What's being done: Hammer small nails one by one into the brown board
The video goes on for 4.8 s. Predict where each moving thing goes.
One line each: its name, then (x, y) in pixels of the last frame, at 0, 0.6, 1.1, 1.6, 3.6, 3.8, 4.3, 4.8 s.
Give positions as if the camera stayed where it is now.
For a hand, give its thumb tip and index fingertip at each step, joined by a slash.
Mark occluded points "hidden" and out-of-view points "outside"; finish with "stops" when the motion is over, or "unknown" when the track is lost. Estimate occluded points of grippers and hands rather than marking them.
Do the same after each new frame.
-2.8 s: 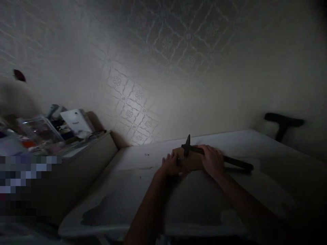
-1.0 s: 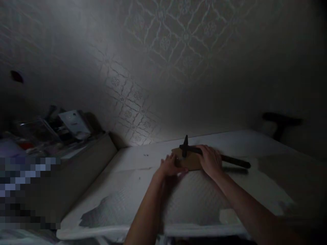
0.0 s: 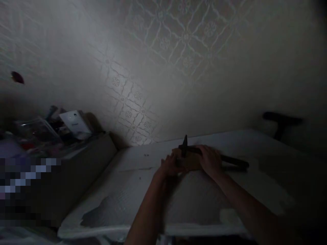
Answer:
dark hammer with long handle: (209, 154) (209, 153) (210, 153) (211, 154) (221, 162) stops
left hand: (189, 172)/(178, 154) (189, 171)/(178, 154) (189, 171)/(177, 154) (188, 171)/(177, 154) (184, 158)/(179, 160) (179, 157)/(177, 158) (166, 156)/(165, 153) (154, 156)/(150, 154)
right hand: (199, 154)/(195, 150) (200, 154)/(195, 149) (200, 152)/(196, 148) (200, 153)/(195, 149) (201, 153)/(198, 150) (194, 158)/(190, 158) stops

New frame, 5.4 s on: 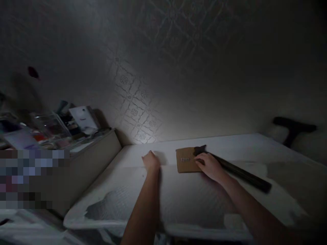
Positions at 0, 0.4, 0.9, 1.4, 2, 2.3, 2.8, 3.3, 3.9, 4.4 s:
small metal nail: (149, 153) (149, 152) (153, 152) (169, 149) (177, 151) (185, 154) (190, 156) (192, 157) (191, 159) (190, 159)
left hand: (152, 157)/(153, 155) (151, 156)/(152, 154) (150, 158)/(151, 156) (169, 151)/(169, 149) (180, 153)/(179, 150) (187, 156)/(187, 152) (189, 157)/(190, 153) (190, 158)/(191, 154) (190, 160)/(191, 155) (190, 163)/(190, 153)
right hand: (197, 161)/(194, 161) (197, 161)/(194, 161) (197, 162)/(193, 161) (197, 161)/(193, 161) (198, 162)/(194, 161) (197, 162)/(193, 161) (197, 162)/(193, 162) (196, 162)/(192, 162) (196, 161)/(192, 161) (211, 158)/(214, 157)

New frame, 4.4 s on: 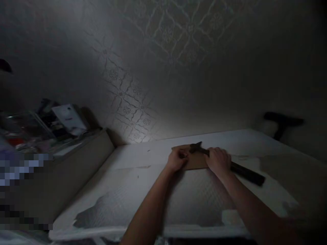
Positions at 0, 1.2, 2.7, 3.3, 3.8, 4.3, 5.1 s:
dark hammer with long handle: (222, 161) (213, 152) stops
left hand: (186, 161)/(186, 151) (185, 162)/(184, 149) (186, 167)/(173, 152) stops
right hand: (207, 154)/(209, 154) (203, 152)/(199, 147) stops

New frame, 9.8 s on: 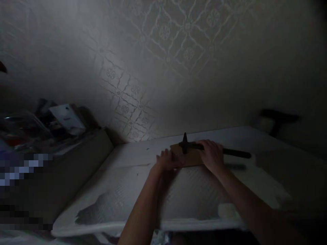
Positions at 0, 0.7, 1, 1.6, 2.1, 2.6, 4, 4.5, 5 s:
dark hammer with long handle: (211, 149) (210, 149) (211, 149) (211, 149) (220, 154) (221, 158) stops
small metal nail: (148, 149) (148, 149) (148, 149) (148, 149) (148, 149) (148, 149) hidden (159, 146) (182, 150)
right hand: (201, 148)/(198, 145) (201, 149)/(197, 145) (202, 149)/(198, 145) (202, 149)/(198, 145) (205, 148)/(205, 145) (205, 151)/(208, 151) (205, 150)/(205, 148) (205, 150)/(206, 148) (191, 151)/(190, 151)

